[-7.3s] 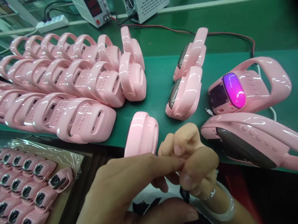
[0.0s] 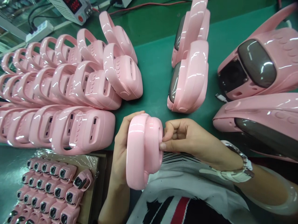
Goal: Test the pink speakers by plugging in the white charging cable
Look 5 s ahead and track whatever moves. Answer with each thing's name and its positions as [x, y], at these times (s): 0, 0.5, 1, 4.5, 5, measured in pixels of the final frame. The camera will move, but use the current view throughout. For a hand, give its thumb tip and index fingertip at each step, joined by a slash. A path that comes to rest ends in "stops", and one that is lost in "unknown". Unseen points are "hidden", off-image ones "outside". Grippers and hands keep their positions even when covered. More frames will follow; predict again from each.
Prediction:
pink speaker with handle: [143, 151] [146, 151] hidden [176, 116] [158, 131]
right hand: [156, 154]/[169, 143] [155, 152]/[170, 144] [180, 157]/[176, 142] unknown

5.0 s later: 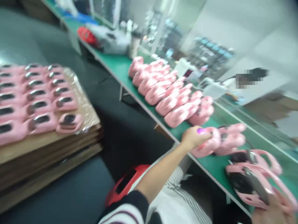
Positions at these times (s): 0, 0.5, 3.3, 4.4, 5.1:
pink speaker with handle: [215, 142] [209, 138] [222, 132] stops
pink speaker with handle: [251, 180] [249, 181] [227, 162] [235, 164] [248, 164]

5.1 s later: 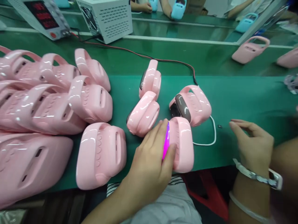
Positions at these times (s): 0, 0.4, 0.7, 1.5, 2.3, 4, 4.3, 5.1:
right hand: [229, 123]/[231, 126] [186, 124]/[180, 117] [159, 116]/[159, 116] [149, 120]/[152, 121] [147, 119]/[153, 121] [224, 125]/[226, 131] [209, 93]/[205, 91] [202, 108]/[196, 92]

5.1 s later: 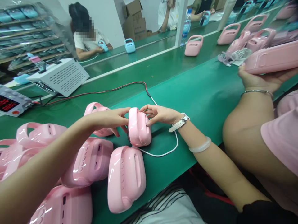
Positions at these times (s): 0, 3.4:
left hand: [136, 127]/[138, 114] [86, 93]/[92, 89]

